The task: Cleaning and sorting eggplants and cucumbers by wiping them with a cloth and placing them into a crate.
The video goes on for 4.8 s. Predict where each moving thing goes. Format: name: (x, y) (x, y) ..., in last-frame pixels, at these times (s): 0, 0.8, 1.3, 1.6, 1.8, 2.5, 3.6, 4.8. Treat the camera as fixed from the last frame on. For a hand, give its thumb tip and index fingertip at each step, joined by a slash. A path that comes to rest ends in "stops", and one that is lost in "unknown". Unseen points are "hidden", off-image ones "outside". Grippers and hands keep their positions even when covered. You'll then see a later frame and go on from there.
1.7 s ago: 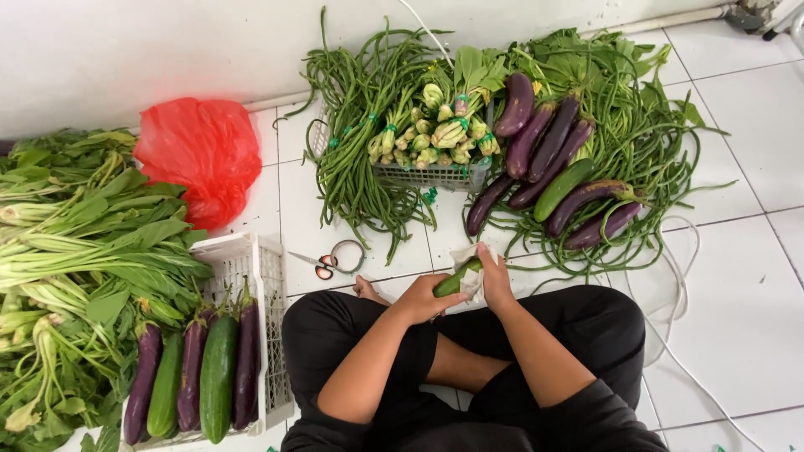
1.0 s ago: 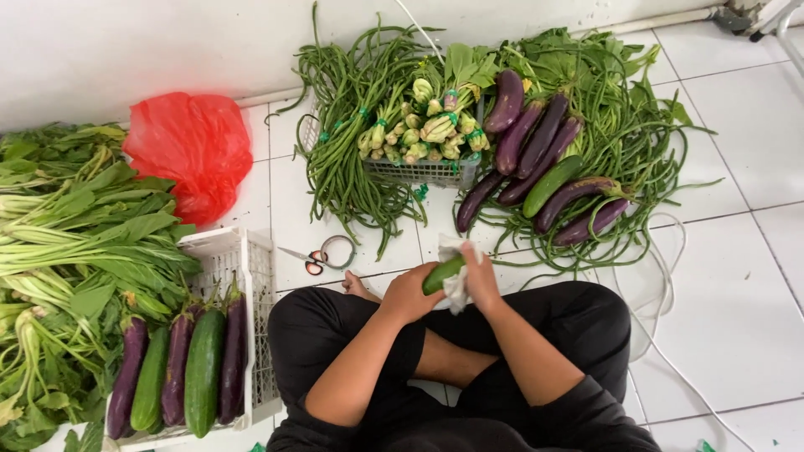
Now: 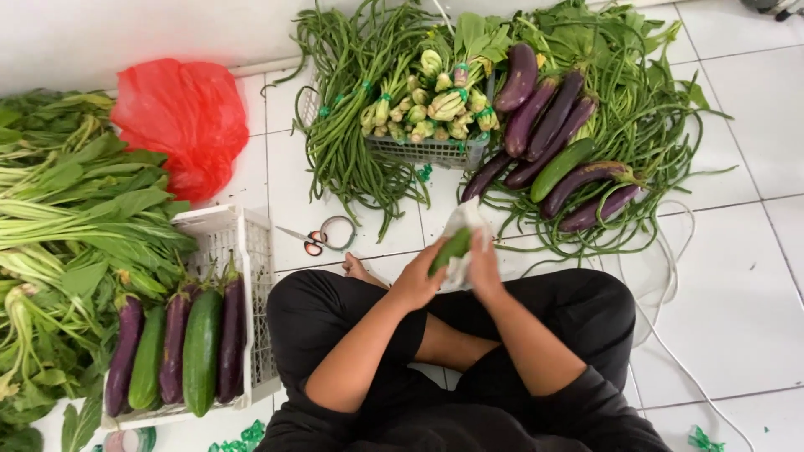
green cucumber: (448, 251) (454, 260) (414, 246) (432, 259) (438, 259) (426, 263) (426, 253) (440, 261)
white wiping cloth: (465, 242) (471, 242) (430, 284) (448, 265) (459, 236) (440, 246) (439, 277) (455, 245)
left hand: (445, 266)/(443, 239) (457, 280)/(452, 242) (426, 227)/(400, 222) (447, 253)/(436, 227) (444, 252)/(443, 233) (437, 250)/(438, 258) (419, 232)/(430, 238) (449, 267)/(441, 252)
right hand: (471, 223)/(477, 228) (491, 210)/(493, 217) (450, 245)/(424, 252) (473, 235)/(443, 241) (475, 234)/(458, 230) (441, 244)/(428, 224) (436, 238)/(429, 243) (465, 225)/(460, 228)

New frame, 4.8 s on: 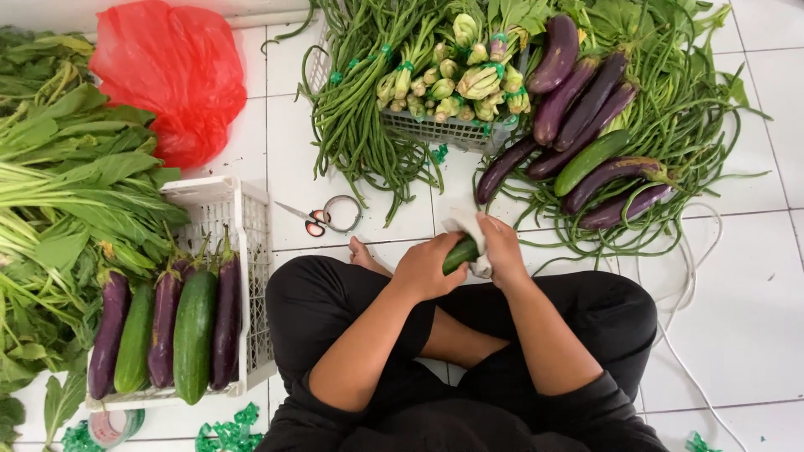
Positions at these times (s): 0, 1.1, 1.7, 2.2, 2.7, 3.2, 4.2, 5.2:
green cucumber: (459, 255) (467, 246) (475, 233) (467, 235) (431, 202) (449, 243) (470, 220) (469, 267)
white wiping cloth: (471, 235) (493, 200) (514, 187) (478, 197) (436, 217) (464, 197) (496, 240) (508, 235)
left hand: (468, 263)/(459, 245) (477, 230)/(475, 209) (486, 217)/(490, 205) (479, 206)/(474, 174) (420, 192)/(422, 179) (456, 213)/(443, 195) (483, 221)/(468, 199) (481, 235)/(492, 254)
right hand: (484, 214)/(477, 217) (500, 205)/(521, 184) (512, 198)/(517, 190) (471, 204)/(490, 182) (437, 241)/(444, 205) (461, 226)/(477, 215) (543, 206)/(517, 190) (519, 233)/(499, 233)

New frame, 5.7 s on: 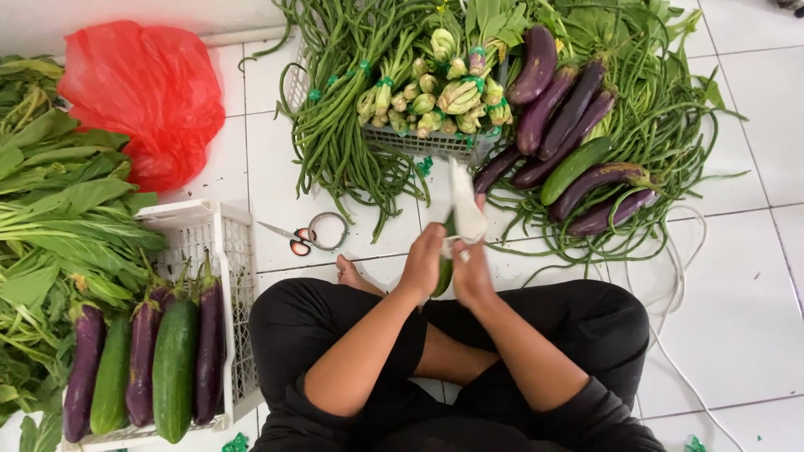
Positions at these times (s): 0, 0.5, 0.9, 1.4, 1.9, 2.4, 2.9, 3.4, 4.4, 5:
green cucumber: (445, 255) (407, 237) (437, 216) (421, 219) (445, 235) (434, 229) (447, 233) (483, 246) (460, 235) (472, 249)
white wiping cloth: (466, 211) (410, 223) (463, 229) (477, 221) (487, 249) (481, 242) (477, 236) (506, 216) (490, 226) (504, 216)
left hand: (438, 229)/(453, 238) (372, 214)/(402, 197) (441, 223)/(440, 206) (443, 222)/(410, 201) (468, 247)/(446, 220) (452, 227)/(434, 218) (454, 220)/(452, 214) (488, 266)/(472, 244) (463, 230)/(462, 217) (472, 241)/(471, 228)
right hand: (456, 238)/(478, 203) (424, 267)/(423, 243) (441, 257)/(457, 254) (475, 243)/(476, 231) (489, 231)/(471, 223) (484, 230)/(473, 229) (508, 232)/(475, 222) (534, 222)/(507, 212) (468, 218)/(475, 232) (518, 221)/(497, 217)

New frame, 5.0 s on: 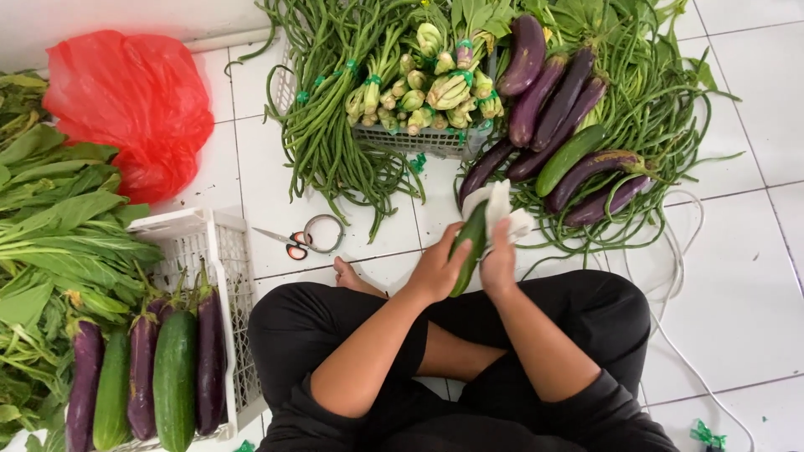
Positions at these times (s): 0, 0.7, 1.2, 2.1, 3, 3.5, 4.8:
green cucumber: (469, 247) (476, 258) (473, 258) (409, 207) (468, 253) (448, 257) (434, 233)
white wiping cloth: (500, 212) (517, 210) (512, 218) (419, 245) (501, 226) (461, 221) (484, 235)
left hand: (468, 239)/(467, 225) (479, 256)/(477, 239) (480, 267)/(474, 237) (383, 210)/(401, 203) (484, 269)/(466, 252) (430, 225)/(455, 219) (453, 233)/(438, 223)
right hand: (514, 217)/(493, 214) (540, 213)/(518, 196) (492, 198)/(511, 209) (421, 275)/(420, 226) (526, 204)/(494, 224) (477, 234)/(451, 203) (489, 222)/(484, 223)

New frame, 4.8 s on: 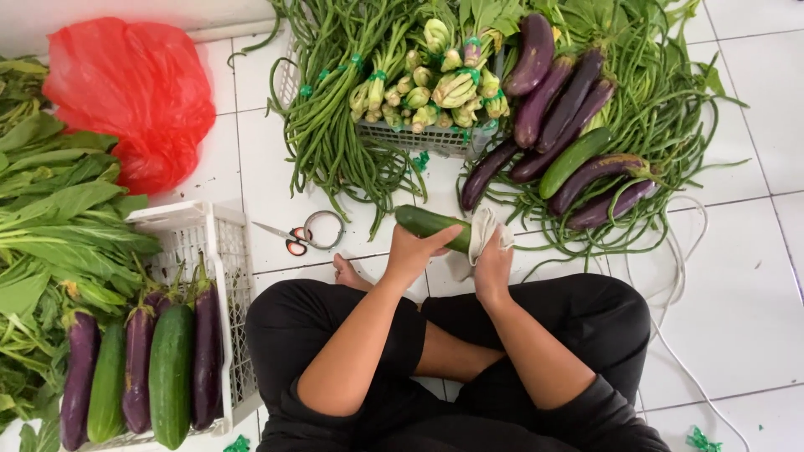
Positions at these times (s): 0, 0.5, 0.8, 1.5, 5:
green cucumber: (437, 230) (446, 232) (447, 221) (456, 211) (429, 224)
white wiping cloth: (487, 234) (478, 247) (477, 247) (472, 238) (456, 244)
left hand: (457, 231)/(442, 221) (473, 248)/(445, 219) (473, 244)/(441, 194) (467, 211)/(444, 178) (445, 211)/(439, 204)
right hand: (494, 221)/(488, 221) (494, 213)/(496, 220) (496, 207)/(505, 228) (491, 211)/(477, 215) (485, 233)/(483, 211)

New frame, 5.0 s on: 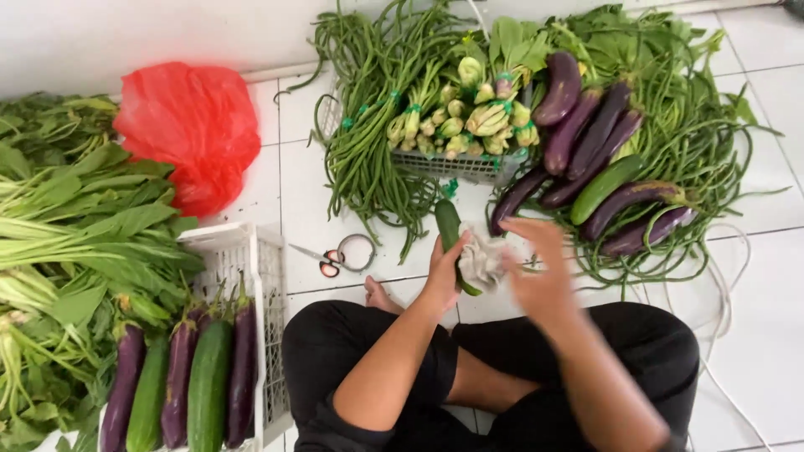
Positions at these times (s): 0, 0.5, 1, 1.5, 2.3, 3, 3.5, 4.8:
green cucumber: (454, 246) (489, 267) (487, 281) (443, 251) (499, 272) (484, 290) (485, 284) (448, 235)
white wiping cloth: (481, 261) (508, 249) (513, 253) (455, 273) (525, 233) (518, 238) (519, 239) (485, 265)
left hand: (469, 233)/(462, 227) (504, 261)/(489, 235) (489, 262)/(486, 244) (435, 243)/(438, 223) (506, 286)/(496, 250) (477, 256)/(501, 271) (484, 265)/(490, 256) (474, 251)/(445, 221)
right hand: (508, 251)/(506, 230) (507, 246)/(506, 246) (496, 244)/(500, 230) (456, 275)/(457, 238) (538, 232)/(523, 220) (525, 227)/(508, 230) (516, 227)/(509, 223) (500, 245)/(472, 257)

